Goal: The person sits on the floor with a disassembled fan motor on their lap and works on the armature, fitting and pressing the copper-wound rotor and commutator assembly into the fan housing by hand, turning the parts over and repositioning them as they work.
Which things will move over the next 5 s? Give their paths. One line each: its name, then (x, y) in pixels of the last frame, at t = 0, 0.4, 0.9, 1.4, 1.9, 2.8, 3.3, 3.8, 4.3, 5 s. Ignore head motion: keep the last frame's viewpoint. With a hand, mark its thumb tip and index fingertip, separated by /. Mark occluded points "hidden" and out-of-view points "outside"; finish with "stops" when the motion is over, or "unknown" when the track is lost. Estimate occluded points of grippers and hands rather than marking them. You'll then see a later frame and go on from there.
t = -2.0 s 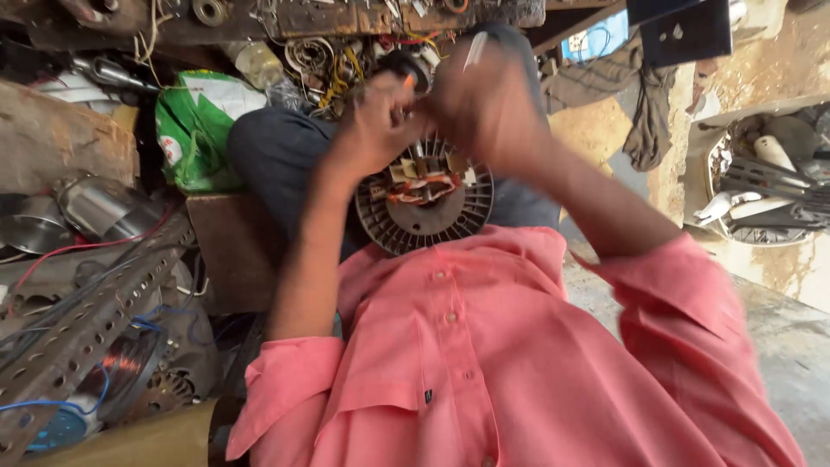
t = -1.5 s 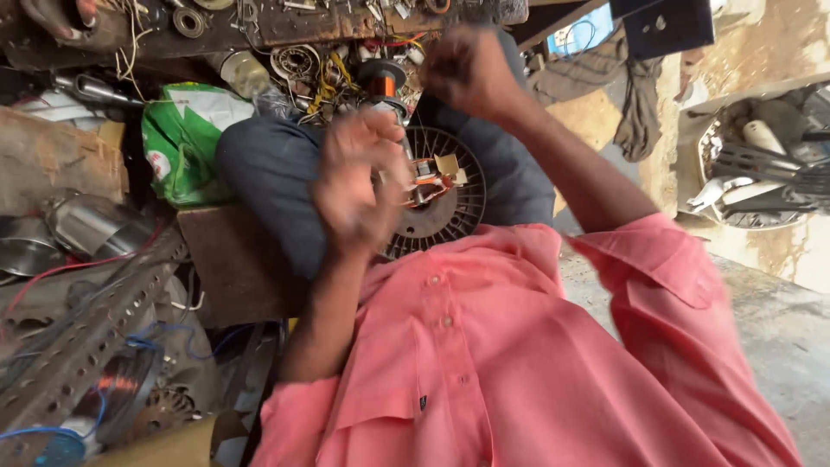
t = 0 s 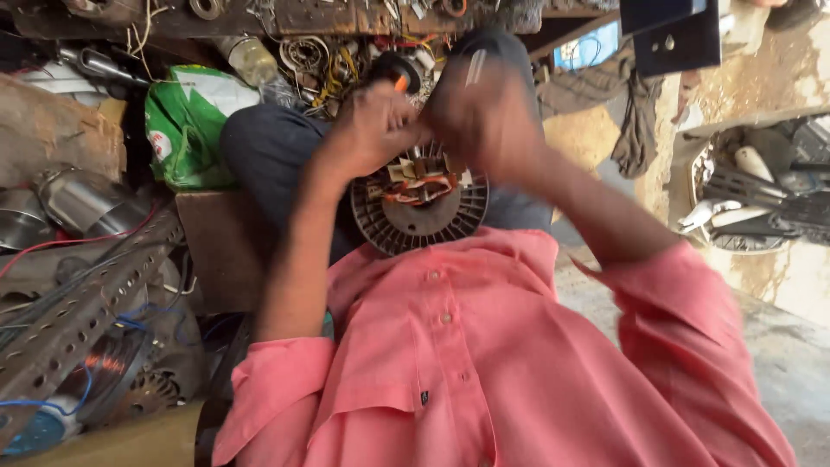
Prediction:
left hand: (432, 142)/(425, 134) (419, 191)/(422, 185) (428, 175)/(429, 167) (414, 143)/(413, 133) (432, 131)/(420, 122) (421, 175)/(425, 167) (428, 148)/(426, 135) (418, 140)/(414, 134) (426, 199)/(422, 194) (415, 192)/(415, 176)
right hand: (438, 148)/(443, 137) (445, 106)/(451, 100) (473, 196)/(468, 193) (461, 205)/(466, 201) (445, 112)/(446, 106) (475, 207)/(472, 199) (447, 182)/(455, 168) (435, 70)/(441, 64) (468, 143)/(469, 140) (480, 202)/(468, 184)

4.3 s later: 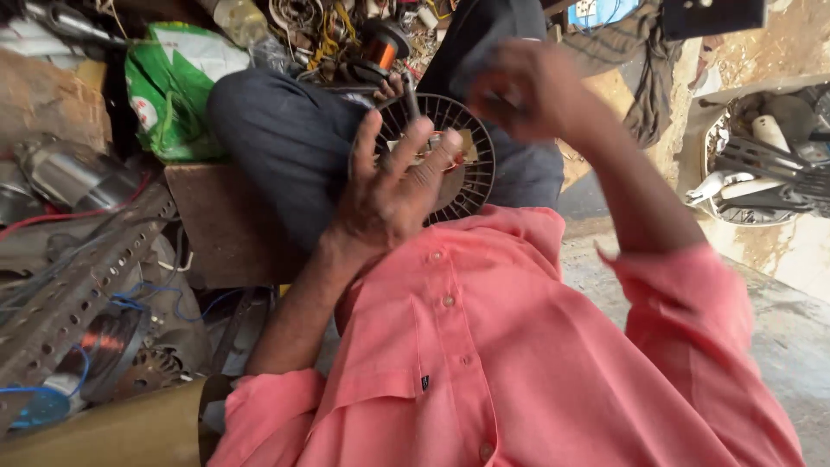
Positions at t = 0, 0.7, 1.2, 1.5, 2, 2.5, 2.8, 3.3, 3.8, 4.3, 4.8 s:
round vented fan motor housing with copper-wound core: (431, 161) (429, 161) (415, 171) (433, 159) (426, 169) (430, 161) (412, 168) (431, 165) (431, 160) (418, 166) (427, 165)
thin copper wire strand: hidden hidden hidden hidden hidden (447, 116) (444, 105) (439, 85) stops
left hand: (430, 174)/(427, 168) (419, 166)/(419, 149) (413, 109)/(409, 102) (427, 159)/(424, 153) (434, 104)/(422, 92) (423, 162)/(422, 162) (437, 113)/(435, 103) (415, 102)/(410, 98) (424, 173)/(423, 170) (425, 116)/(427, 105) (433, 101)/(417, 97)
right hand: (475, 111)/(476, 108) (488, 178)/(476, 157) (428, 142)/(423, 126) (491, 195)/(479, 184) (442, 72)/(449, 67) (444, 73)/(452, 63) (449, 156)/(456, 146) (449, 30)/(451, 28) (468, 109)/(471, 102) (466, 195)/(464, 187) (457, 14)/(463, 16)

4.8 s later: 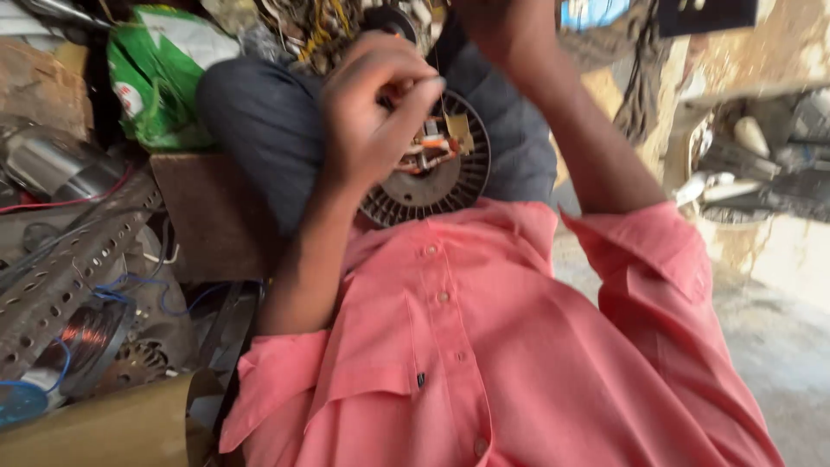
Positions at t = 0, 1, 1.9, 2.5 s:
round vented fan motor housing with copper-wound core: (423, 157) (419, 153) (427, 153) (397, 161)
left hand: (430, 92)/(413, 87) (420, 126)/(424, 122) (432, 166)/(428, 156) (362, 117)/(374, 108)
right hand: (454, 6)/(460, 8) (484, 166)/(479, 165) (468, 82)/(468, 77) (429, 204)/(429, 190)

